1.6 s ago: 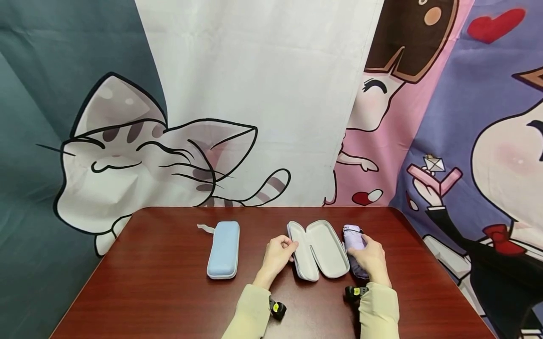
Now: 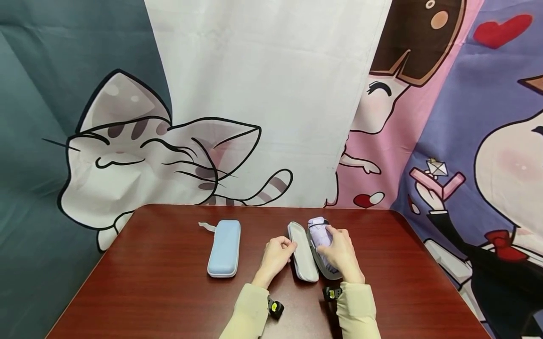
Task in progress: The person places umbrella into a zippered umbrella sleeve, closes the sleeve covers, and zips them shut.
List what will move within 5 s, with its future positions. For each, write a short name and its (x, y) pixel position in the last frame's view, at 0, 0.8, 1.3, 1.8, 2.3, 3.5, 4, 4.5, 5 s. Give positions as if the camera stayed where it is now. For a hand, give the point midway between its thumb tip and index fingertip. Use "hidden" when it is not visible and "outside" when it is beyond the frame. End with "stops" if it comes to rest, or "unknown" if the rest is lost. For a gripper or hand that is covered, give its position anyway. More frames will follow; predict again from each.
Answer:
left hand: (294, 248) (294, 247) (295, 246) (296, 246) (296, 245) (298, 243) (301, 236) (310, 236) (319, 238)
right hand: (325, 239) (326, 245) (325, 245) (324, 245) (322, 243) (342, 247) (340, 254) (340, 258) (339, 259)

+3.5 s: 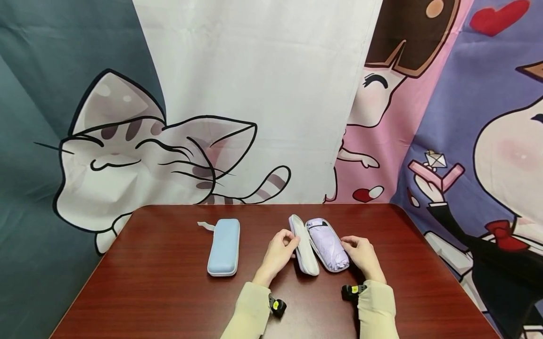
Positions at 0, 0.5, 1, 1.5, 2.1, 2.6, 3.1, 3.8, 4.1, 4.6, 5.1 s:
left hand: (298, 240) (300, 233) (309, 233) (319, 234) (332, 244) (334, 247) (337, 249) (322, 241) (314, 232) (306, 234) (306, 239)
right hand: (342, 243) (341, 249) (340, 254) (339, 255) (340, 256) (340, 256) (339, 254) (326, 236) (323, 237) (321, 239) (324, 242)

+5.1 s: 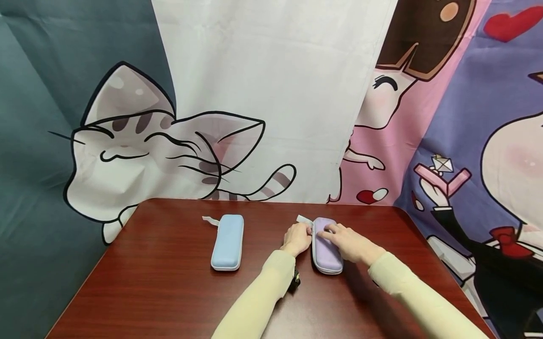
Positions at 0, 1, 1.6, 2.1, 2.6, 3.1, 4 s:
left hand: (309, 238) (309, 240) (308, 248) (304, 253) (300, 254) (294, 254) (291, 258)
right hand: (328, 242) (330, 246) (327, 250) (327, 249) (325, 250) (323, 250) (321, 251)

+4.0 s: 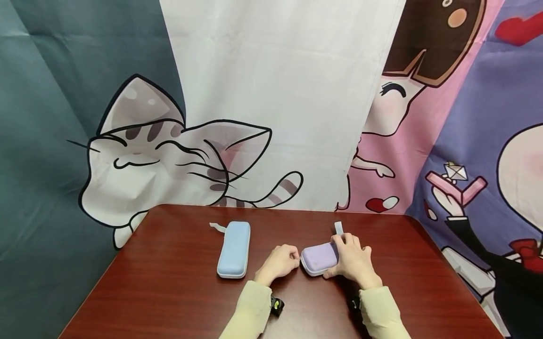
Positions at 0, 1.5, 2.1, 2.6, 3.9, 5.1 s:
left hand: (297, 266) (295, 257) (296, 256) (298, 259) (311, 267) (306, 268)
right hand: (328, 259) (325, 263) (324, 261) (323, 261) (328, 248) (323, 250)

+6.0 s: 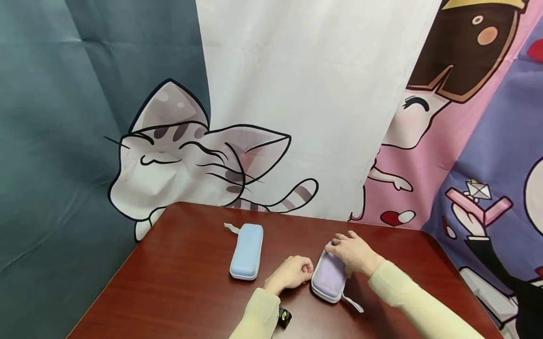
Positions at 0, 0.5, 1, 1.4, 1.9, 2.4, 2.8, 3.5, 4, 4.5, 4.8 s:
purple zippered umbrella case: (332, 271) (329, 268) (326, 266) (327, 265) (326, 264) stops
left hand: (310, 278) (302, 274) (297, 269) (296, 267) (295, 267) (294, 268) (294, 268) (294, 267) (298, 267) stops
right hand: (339, 267) (336, 265) (334, 265) (334, 264) (334, 264) (333, 263) (329, 264) (325, 266) stops

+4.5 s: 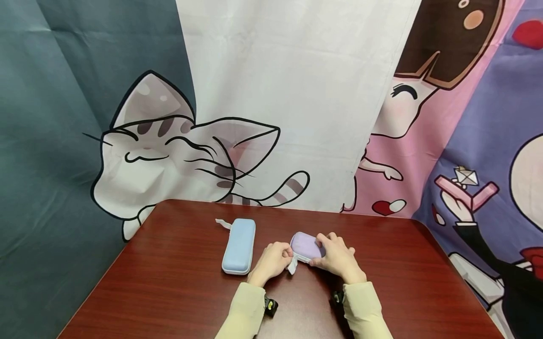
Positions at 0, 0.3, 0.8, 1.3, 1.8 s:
left hand: (290, 260) (294, 260) (298, 256) (306, 245) (310, 248)
right hand: (314, 257) (314, 257) (318, 245) (323, 244) (323, 250)

